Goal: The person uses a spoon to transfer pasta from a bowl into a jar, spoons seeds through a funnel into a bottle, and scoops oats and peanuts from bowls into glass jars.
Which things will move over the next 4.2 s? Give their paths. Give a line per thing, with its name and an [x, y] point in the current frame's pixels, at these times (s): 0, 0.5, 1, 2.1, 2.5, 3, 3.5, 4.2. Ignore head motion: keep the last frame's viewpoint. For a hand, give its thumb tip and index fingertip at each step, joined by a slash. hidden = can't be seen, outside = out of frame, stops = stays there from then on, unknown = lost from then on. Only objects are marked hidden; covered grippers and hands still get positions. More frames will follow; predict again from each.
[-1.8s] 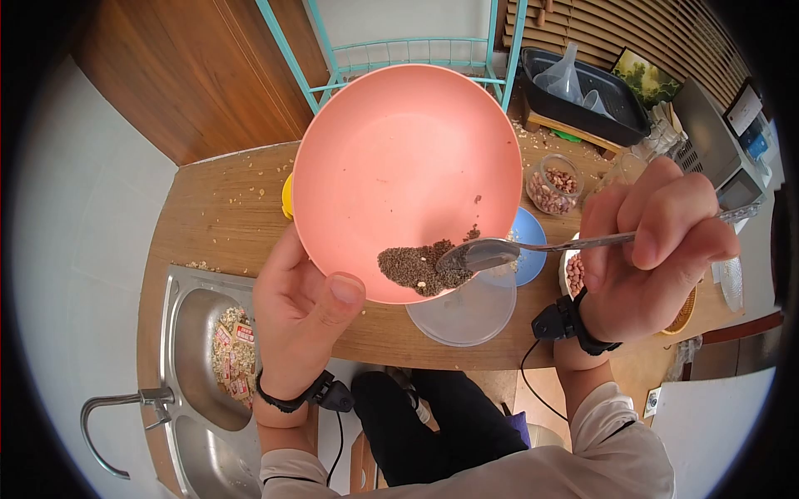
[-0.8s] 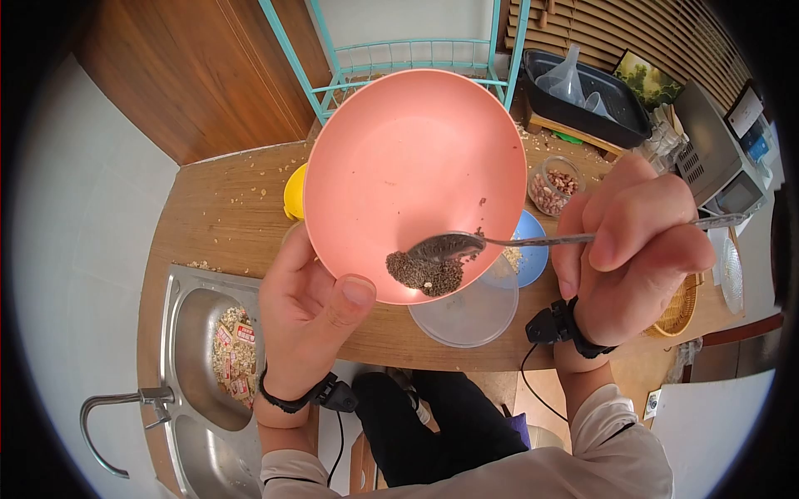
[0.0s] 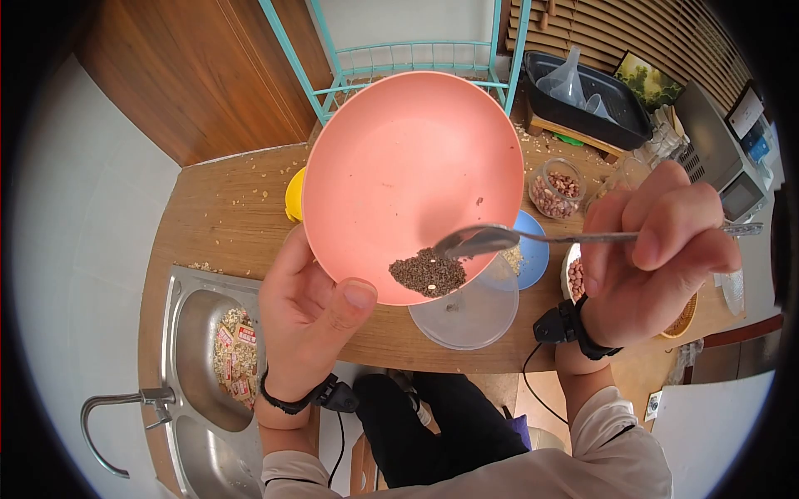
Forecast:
metal spoon: [577, 238] [576, 243] [580, 248] [597, 224] [597, 234] [587, 256] [587, 270] [590, 287]
right hand: [739, 259]/[647, 253] [723, 270]/[623, 256] [737, 256]/[649, 267] [732, 279]/[652, 227] [718, 288]/[638, 237] [718, 257]/[634, 251] [723, 298]/[645, 275] [692, 377]/[616, 301]

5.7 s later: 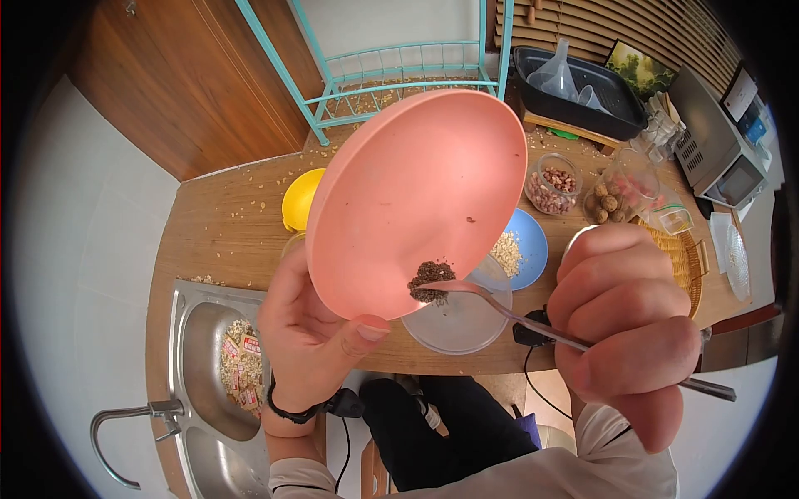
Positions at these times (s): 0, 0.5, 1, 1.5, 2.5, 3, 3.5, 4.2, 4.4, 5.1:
pink bowl: [416, 205] [415, 204] [415, 204] [415, 205] [416, 206] [417, 206] [419, 207] [419, 208] [419, 208] [436, 231]
metal spoon: [556, 334] [552, 299] [564, 285] [563, 295] [559, 308] [555, 327] [551, 331] [560, 329] [572, 288] [604, 254]
right hand: [647, 452]/[582, 367] [657, 435]/[582, 323] [673, 428]/[594, 315] [691, 425]/[608, 331] [694, 430]/[606, 341] [688, 436]/[596, 362] [657, 450]/[573, 360] [691, 438]/[602, 365] [702, 424]/[619, 338] [702, 389]/[641, 291]

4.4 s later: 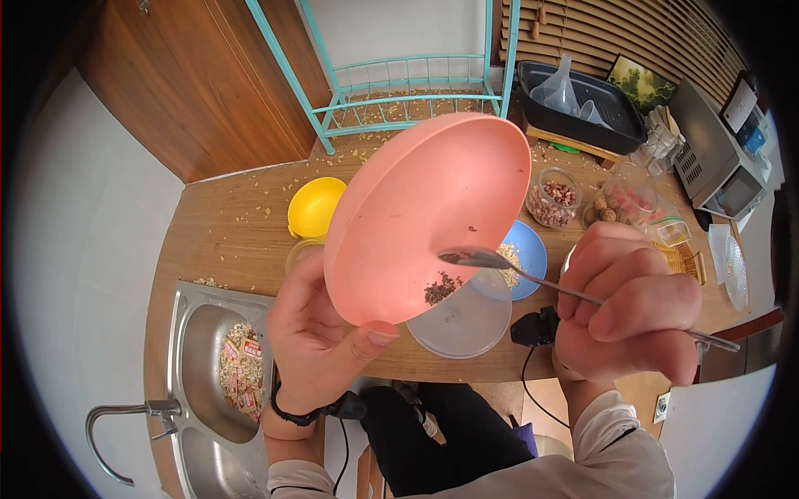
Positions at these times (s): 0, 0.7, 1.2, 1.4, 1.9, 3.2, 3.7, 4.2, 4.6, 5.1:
pink bowl: [427, 218] [442, 241] [443, 240] [442, 242] [448, 245] [480, 269] [483, 266] [479, 260] [411, 232] [345, 288]
metal spoon: [567, 292] [597, 262] [585, 265] [586, 268] [585, 264] [582, 304] [574, 332] [571, 337] [579, 334] [583, 307]
left hand: [392, 333]/[347, 248] [407, 349]/[353, 268] [411, 351]/[355, 268] [412, 353]/[355, 273] [416, 354]/[357, 274] [437, 371]/[368, 283] [428, 356]/[369, 285] [422, 351]/[370, 280] [392, 345]/[336, 271] [333, 393]/[323, 322]
right hand: [692, 416]/[611, 338] [690, 384]/[631, 296] [701, 289]/[609, 271] [701, 284]/[610, 268] [705, 279]/[601, 259] [675, 421]/[601, 326] [657, 444]/[589, 355] [641, 422]/[585, 348] [657, 398]/[605, 338] [672, 288]/[632, 311]

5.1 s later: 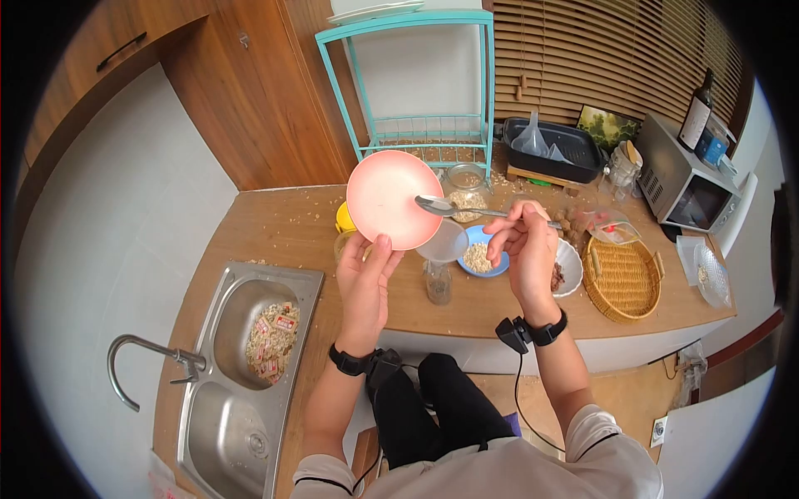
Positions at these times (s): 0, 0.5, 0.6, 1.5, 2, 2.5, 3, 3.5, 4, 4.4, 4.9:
pink bowl: [395, 200] [407, 293] [401, 307] [366, 319] [369, 315] [371, 309] [397, 279] [405, 262] stops
metal spoon: [484, 212] [449, 291] [438, 305] [386, 320] [387, 318] [384, 307] [407, 288] [408, 272] stops
left hand: [383, 239]/[380, 222] [380, 336]/[394, 317] [376, 347]/[388, 332] [351, 343]/[358, 339] [351, 336]/[359, 333] [353, 326]/[358, 326] [382, 293]/[386, 295] [390, 276]/[390, 285] [383, 276]/[391, 289] [382, 281]/[386, 288] [382, 280]/[383, 286]
right hand: [532, 204]/[512, 216] [488, 292]/[475, 304] [474, 306]/[460, 319] [403, 342]/[410, 319] [409, 340]/[419, 313] [421, 315]/[411, 314] [434, 314]/[421, 309] [420, 304]/[412, 301] [412, 316]/[413, 302] [451, 309]/[462, 306] [432, 298]/[449, 268]

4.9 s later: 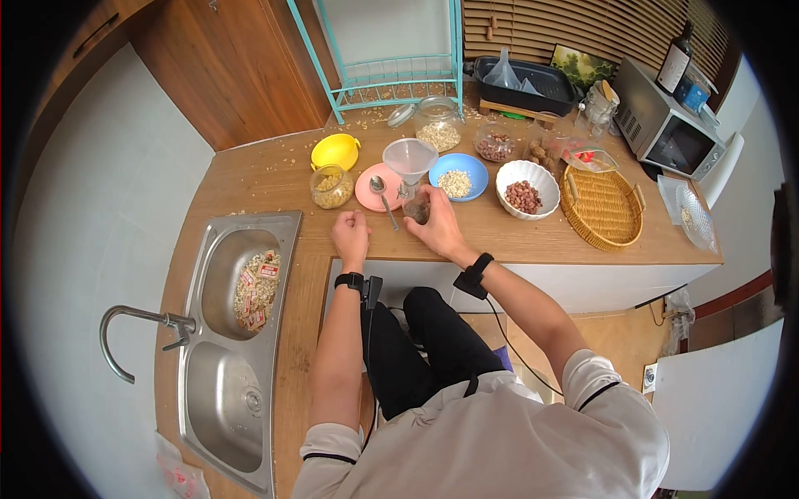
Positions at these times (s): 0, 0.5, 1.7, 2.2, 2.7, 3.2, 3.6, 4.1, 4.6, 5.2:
translucent plastic funnel: [409, 158] [420, 158] [378, 203] [321, 203] [290, 183] [285, 179] stops
small clear seed bottle: [416, 203] [424, 202] [389, 240] [336, 240] [315, 223] stops
left hand: [358, 210]/[360, 217] [360, 210]/[362, 216] [406, 239]/[370, 225] [358, 236]/[324, 226] [329, 219]/[296, 214] [326, 236]/[299, 229] [323, 239]/[302, 229] [322, 242]/[301, 231] [319, 239]/[302, 233] [309, 235]/[302, 237]
right hand: [408, 220]/[423, 190] [416, 218]/[432, 190] [396, 253]/[397, 226] [415, 246]/[422, 216] [458, 223]/[459, 206] [467, 220]/[476, 195] [469, 189]/[484, 172] [467, 199]/[477, 177] [451, 211]/[465, 175] [454, 209]/[457, 185]

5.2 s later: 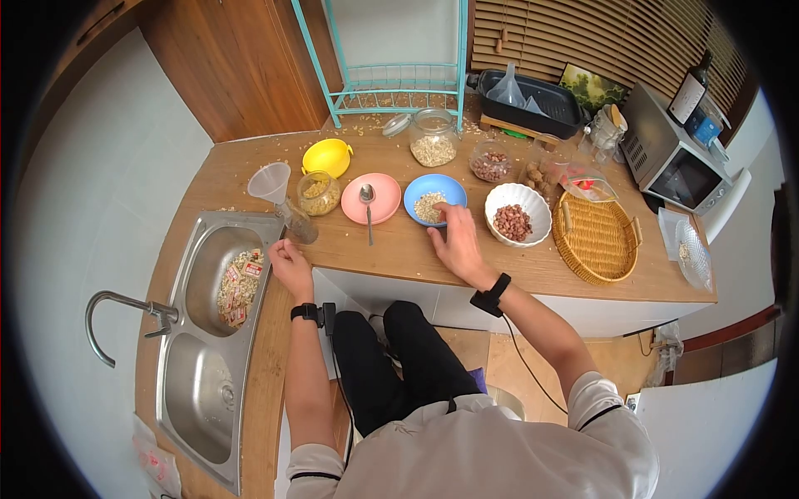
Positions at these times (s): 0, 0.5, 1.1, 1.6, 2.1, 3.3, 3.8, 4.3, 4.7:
metal spoon: [368, 211] [368, 211] [368, 211] [389, 203] [380, 198] [508, 138] [520, 139] stops
translucent plastic funnel: [270, 183] [270, 183] [270, 183] [270, 183] [272, 180] [353, 104] [358, 104] [376, 98] [376, 98]
small clear seed bottle: [298, 223] [298, 223] [298, 223] [298, 223] [301, 219] [373, 145] [375, 146] [381, 137] [387, 128]
left hand: [290, 242]/[283, 243] [287, 245]/[292, 244] [291, 245]/[293, 244] [307, 233]/[283, 233] [304, 204]/[287, 210] [376, 130]/[369, 131] [380, 133]/[368, 134] [416, 135]/[415, 119] [432, 132]/[433, 127]
right hand: [436, 231]/[442, 206] [407, 252]/[402, 223] [378, 246]/[371, 230] [391, 199]/[389, 193] [393, 205]/[384, 193] [526, 116]/[526, 120] [539, 116]/[539, 120] stops

